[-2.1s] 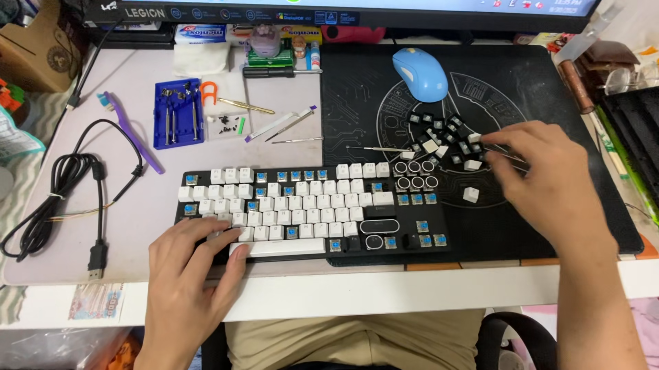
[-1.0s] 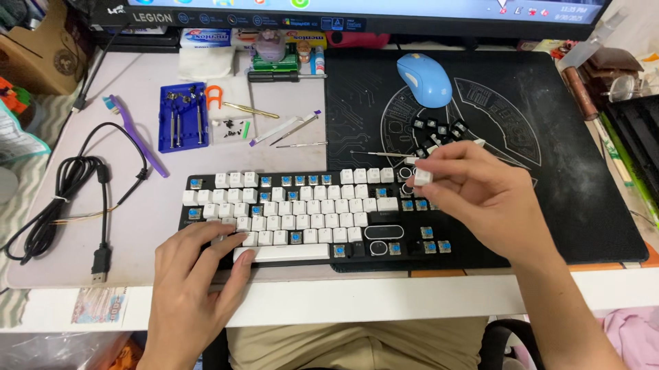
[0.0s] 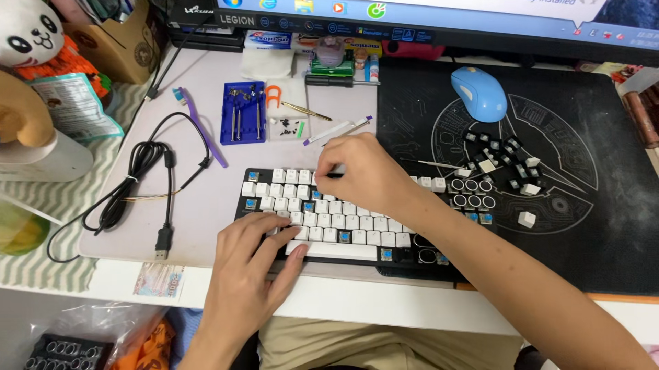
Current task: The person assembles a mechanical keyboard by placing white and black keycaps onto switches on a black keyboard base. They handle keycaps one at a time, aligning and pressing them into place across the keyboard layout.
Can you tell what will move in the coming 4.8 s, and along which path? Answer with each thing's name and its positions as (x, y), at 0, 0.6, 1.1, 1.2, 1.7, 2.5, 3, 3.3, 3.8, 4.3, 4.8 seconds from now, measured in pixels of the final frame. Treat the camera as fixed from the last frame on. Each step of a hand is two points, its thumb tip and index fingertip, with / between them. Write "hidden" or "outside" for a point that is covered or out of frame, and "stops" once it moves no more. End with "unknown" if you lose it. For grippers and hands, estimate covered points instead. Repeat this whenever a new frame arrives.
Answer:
white keycap: (487, 165) (485, 163) (484, 162) (491, 159) (506, 164) (488, 185) (356, 194) (338, 192) (338, 192) (339, 195) (344, 192)
right hand: (323, 179)/(321, 184) (399, 151)/(390, 151) (490, 165)/(486, 163) (500, 162)/(495, 161) (520, 163)/(513, 154) (501, 186)/(494, 179) (360, 194)/(355, 192) (340, 196)/(335, 194) (343, 195)/(346, 201) (340, 198)/(338, 202) (346, 199)/(343, 200)

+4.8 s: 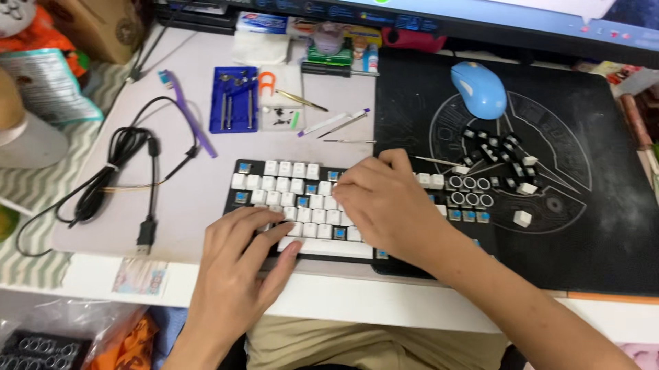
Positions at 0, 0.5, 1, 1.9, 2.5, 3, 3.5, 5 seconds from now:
white keycap: (526, 188) (527, 183) (528, 178) (327, 195) (308, 187) stops
white keycap: (529, 160) (529, 160) (529, 160) (529, 160) (529, 160) (529, 160) hidden (367, 220)
right hand: (338, 197)/(334, 198) (480, 180)/(459, 164) (529, 186)/(532, 174) (324, 205)/(316, 193) (306, 188)/(305, 194) (306, 196)/(315, 200) (480, 153)/(474, 138) (376, 222)/(362, 213)

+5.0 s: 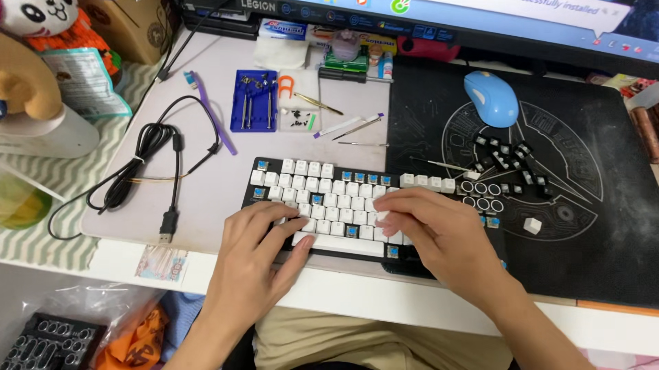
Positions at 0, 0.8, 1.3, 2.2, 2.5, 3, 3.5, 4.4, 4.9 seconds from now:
white keycap: (382, 217) (353, 231) (351, 229) (337, 229) stops
white keycap: (472, 175) (472, 175) (472, 175) (469, 172) (467, 169) (300, 218) hidden hidden hidden
left hand: (310, 239)/(305, 222) (320, 253)/(292, 207) (320, 246)/(300, 210) (320, 247)/(305, 213) (324, 245)/(308, 213) (315, 249)/(284, 201) (314, 247)/(297, 227) (319, 245)/(300, 226) (319, 241)/(298, 225)
right hand: (392, 218)/(378, 209) (353, 243)/(354, 239) (356, 241)/(355, 239) (471, 172)/(459, 171) (468, 176)/(463, 166) (299, 225)/(297, 212) (298, 224)/(299, 227) (338, 201)/(335, 196) (328, 205)/(348, 218)

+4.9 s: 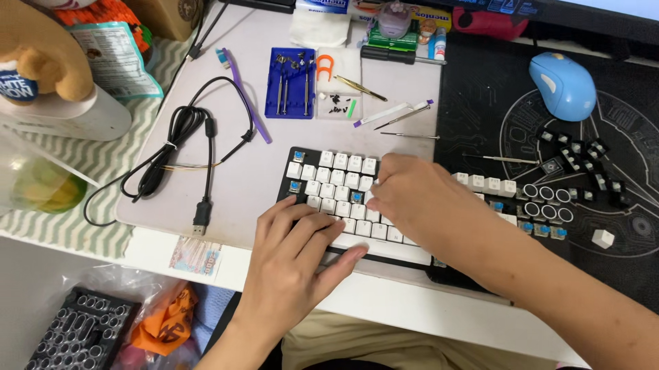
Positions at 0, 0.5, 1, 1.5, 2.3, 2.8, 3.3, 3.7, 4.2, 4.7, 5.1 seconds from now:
white keycap: (371, 199) (369, 197) (367, 184) (353, 197) (383, 200) (384, 200) (367, 198) (368, 199) hidden hidden hidden
left hand: (364, 249)/(342, 229) (369, 259)/(356, 214) (369, 260)/(356, 215) (370, 262)/(352, 217) (374, 263)/(371, 214) (372, 261)/(373, 218) (371, 260)/(372, 219) (372, 260)/(374, 216) (403, 258)/(376, 202) (408, 272)/(400, 216) (411, 273)/(397, 216)
right hand: (368, 202)/(388, 217) (370, 208)/(376, 202) (370, 193)/(378, 186) (357, 200)/(364, 207) (387, 202)/(402, 201) (388, 208)/(411, 208) (373, 205)/(396, 216) (416, 209)/(372, 200) (395, 213)/(413, 211) (396, 212)/(399, 202) (397, 211)/(404, 203)

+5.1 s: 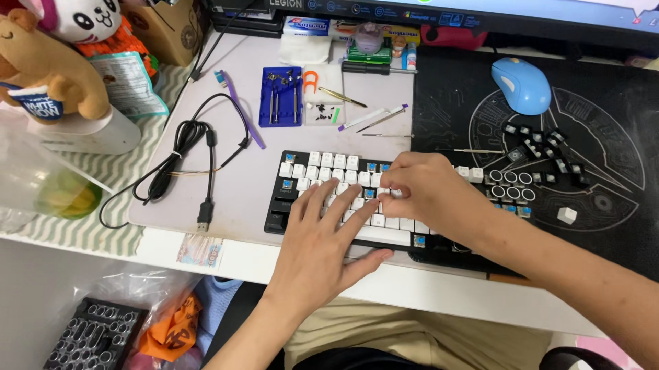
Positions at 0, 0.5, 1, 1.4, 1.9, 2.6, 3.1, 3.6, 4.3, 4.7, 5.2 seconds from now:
white keycap: (383, 193) (381, 194) (381, 195) (381, 195) (364, 194) (365, 197) (367, 191) stops
white keycap: hidden hidden hidden hidden hidden hidden (426, 198) (426, 198) (422, 198) (388, 190) (381, 196)
left hand: (392, 250)/(377, 200) (390, 251)/(374, 203) (387, 249)/(375, 204) (386, 251)/(376, 206) (377, 243)/(356, 215) (381, 250)/(363, 198) (387, 249)/(376, 199) (386, 247)/(377, 205) stops
right hand: (382, 203)/(388, 196) (382, 206)/(385, 196) (381, 197)/(379, 193) (403, 196)/(396, 203) (368, 190)/(371, 201) (379, 208)/(378, 211) (414, 210)/(408, 187) (426, 209)/(420, 190) (430, 199)/(429, 202) (386, 197)/(391, 184) (391, 201)/(392, 211)

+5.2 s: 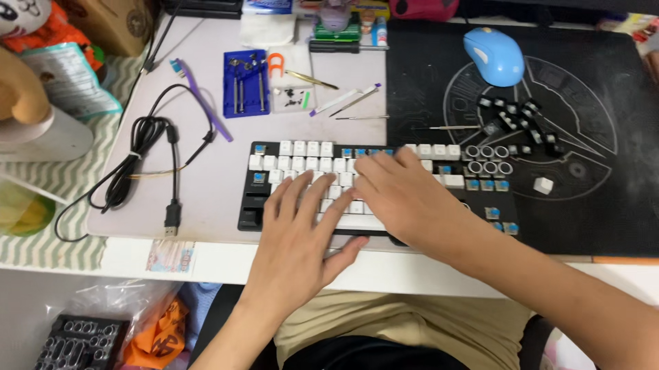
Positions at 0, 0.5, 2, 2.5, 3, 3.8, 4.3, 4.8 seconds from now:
white keycap: (543, 185) (550, 184) (407, 177) stops
black keycap: (513, 150) (513, 150) (513, 150) (513, 150) (513, 150) (517, 147) (428, 197) (390, 212)
left hand: (366, 237)/(351, 192) (367, 229)/(352, 212) (351, 226)/(344, 220) (349, 228)/(343, 219) (367, 233)/(352, 189) (366, 235)/(354, 187) (401, 245)/(396, 199) (405, 233)/(395, 204)
right hand: (369, 185)/(370, 195) (551, 202)/(546, 172) (406, 182)/(421, 189) (408, 187)/(420, 192) (439, 174)/(435, 168) (518, 155)/(514, 147) (445, 200)/(414, 192) (438, 211)/(416, 199)

